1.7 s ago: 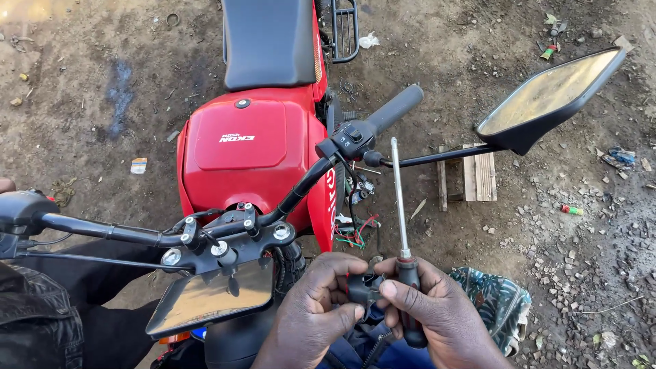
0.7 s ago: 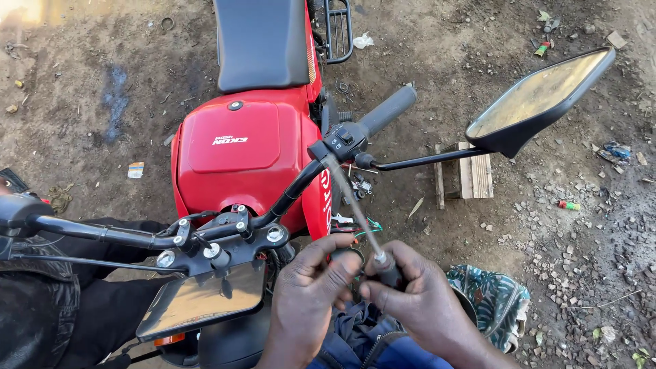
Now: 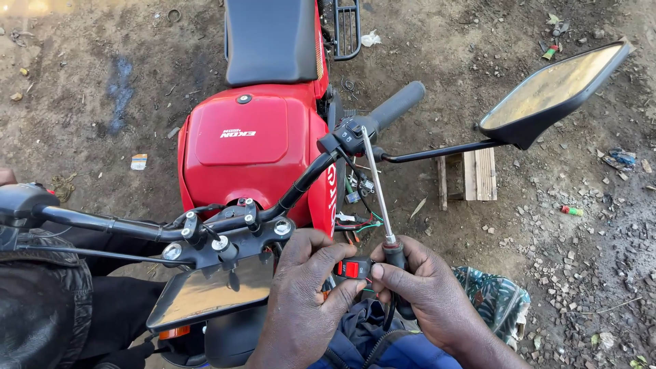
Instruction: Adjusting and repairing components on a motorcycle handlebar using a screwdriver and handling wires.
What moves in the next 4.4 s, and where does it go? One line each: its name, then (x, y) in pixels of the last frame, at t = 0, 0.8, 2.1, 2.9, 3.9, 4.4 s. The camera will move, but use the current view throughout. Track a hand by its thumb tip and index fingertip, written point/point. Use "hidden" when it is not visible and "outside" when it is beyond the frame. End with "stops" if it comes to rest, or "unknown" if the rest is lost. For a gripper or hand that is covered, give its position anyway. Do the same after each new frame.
screwdriver with black and red handle: (386, 223) (377, 210) (419, 298) (433, 310) stops
black switch with red button and wires: (354, 270) (333, 230) (298, 219) (328, 232) (329, 243) (329, 241)
left hand: (360, 281)/(354, 251) (352, 242)/(348, 220) (309, 234)/(306, 213) (345, 243)/(341, 222) (342, 254)/(341, 233) (337, 260)/(343, 232)
right hand: (374, 270)/(375, 262) (355, 244)/(355, 222) (444, 333)/(425, 290) (467, 346)/(449, 308) (472, 352)/(459, 304) (474, 346)/(462, 304)

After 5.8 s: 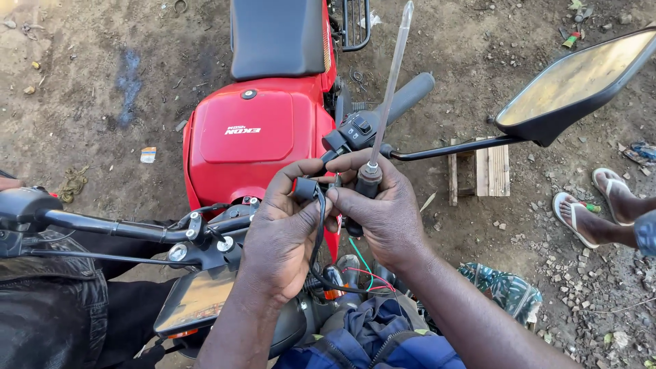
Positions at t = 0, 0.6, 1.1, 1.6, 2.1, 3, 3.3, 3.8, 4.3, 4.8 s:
screwdriver with black and red handle: (377, 147) (351, 169) (385, 222) (368, 191) (357, 178) (403, 194) (367, 185) (373, 159) (375, 161) (379, 160)
black switch with red button and wires: (306, 190) (301, 188) (314, 152) (321, 154) (319, 157) (323, 152) (321, 152) (320, 151) (327, 152) (318, 154)
left hand: (330, 195)/(323, 165) (316, 191)/(310, 172) (299, 157)/(299, 143) (307, 162)/(324, 132) (305, 166)/(332, 123) (324, 120)/(327, 143) (323, 120)/(325, 142) (335, 117)/(341, 149) (336, 114)/(333, 144) (321, 164)/(320, 135)
right hand: (325, 195)/(330, 167) (321, 201)/(323, 172) (357, 253)/(359, 238) (341, 226)/(348, 191) (341, 209)/(343, 192) (348, 205)/(358, 210) (334, 187)/(336, 177) (332, 169)/(337, 172) (326, 174)/(332, 169) (331, 168)/(341, 160)

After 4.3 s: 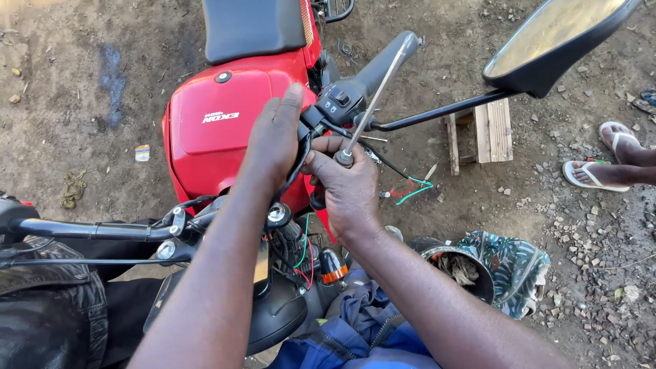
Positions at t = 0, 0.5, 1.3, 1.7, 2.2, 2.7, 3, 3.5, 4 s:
screwdriver with black and red handle: (356, 136) (360, 135) (347, 139) (348, 137) (347, 141) (338, 200) (341, 173) (350, 150) (350, 155)
left hand: (306, 88)/(309, 122) (297, 145)/(294, 114) (298, 147)/(295, 124) (301, 148)/(298, 124) (312, 156)/(297, 114) (315, 153)/(299, 118) (318, 153)/(304, 122) (313, 156)/(304, 120) (316, 150)/(308, 114)
right hand: (305, 155)/(311, 149) (310, 148)/(320, 139) (308, 154)/(314, 153) (308, 153)/(314, 153) (313, 156)/(315, 153) (313, 215)/(306, 203) (313, 182)/(310, 168) (317, 143)/(320, 145) (318, 152)/(325, 153)

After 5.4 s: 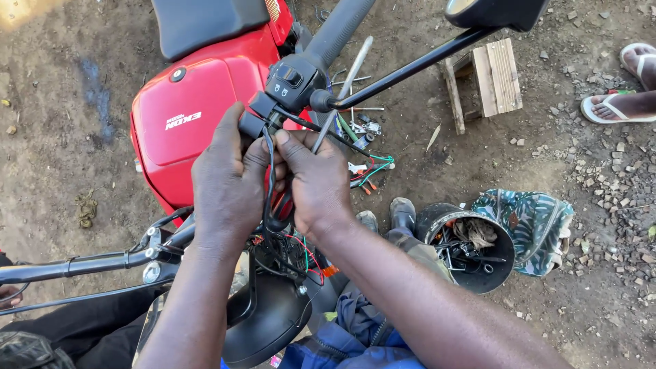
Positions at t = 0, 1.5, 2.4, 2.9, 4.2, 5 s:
screwdriver with black and red handle: (321, 138) (321, 142) (326, 132) (323, 127) hidden (313, 162)
right hand: (276, 135)/(272, 146) (274, 143)/(277, 138) (276, 136)/(283, 144) (277, 135)/(283, 142) (338, 358)/outside (275, 149)/(271, 148)

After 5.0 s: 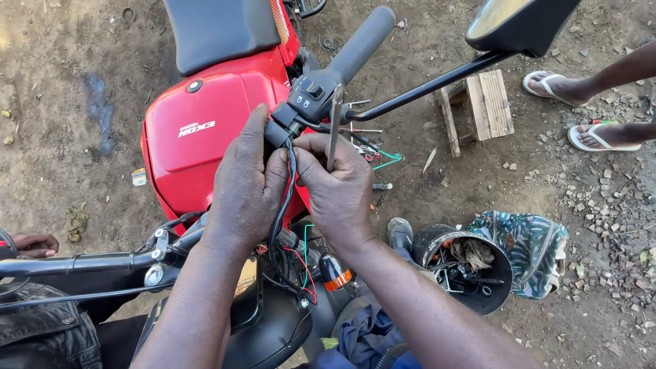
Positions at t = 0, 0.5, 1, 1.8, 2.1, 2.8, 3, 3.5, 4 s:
screwdriver with black and red handle: (331, 159) (317, 163) (318, 159) (315, 159) (316, 155) (320, 141) (329, 139) (343, 139) (336, 145)
right hand: (296, 146)/(292, 144) (292, 149)/(288, 146) (292, 147)/(292, 147) (293, 146)/(292, 149) (292, 145)/(292, 147) (292, 146)/(293, 146) (294, 148)/(290, 144) (306, 160)/(294, 140) (328, 181)/(304, 152)

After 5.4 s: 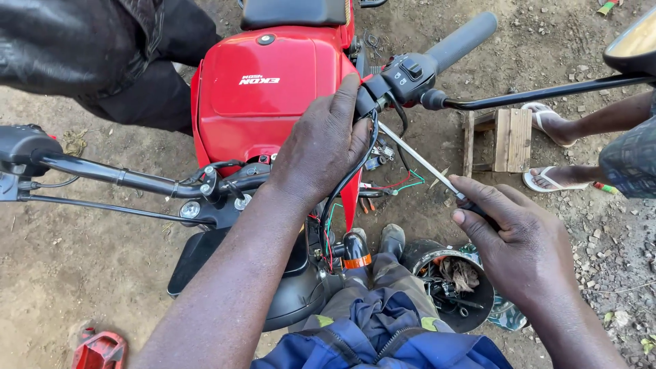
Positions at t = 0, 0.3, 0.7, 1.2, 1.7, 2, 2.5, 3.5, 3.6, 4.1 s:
screwdriver with black and red handle: (451, 187) (457, 183) (456, 184) (440, 191) (430, 203) (431, 199) (424, 204) (428, 201) (424, 201) (415, 209)
right hand: (458, 213)/(454, 179) (464, 207)/(458, 174) (461, 207)/(457, 172) (442, 226)/(437, 189) (439, 228)/(431, 211) (444, 219)/(428, 203) (421, 226)/(423, 198) (414, 228)/(421, 195) (413, 224)/(419, 190) (410, 242)/(405, 194)

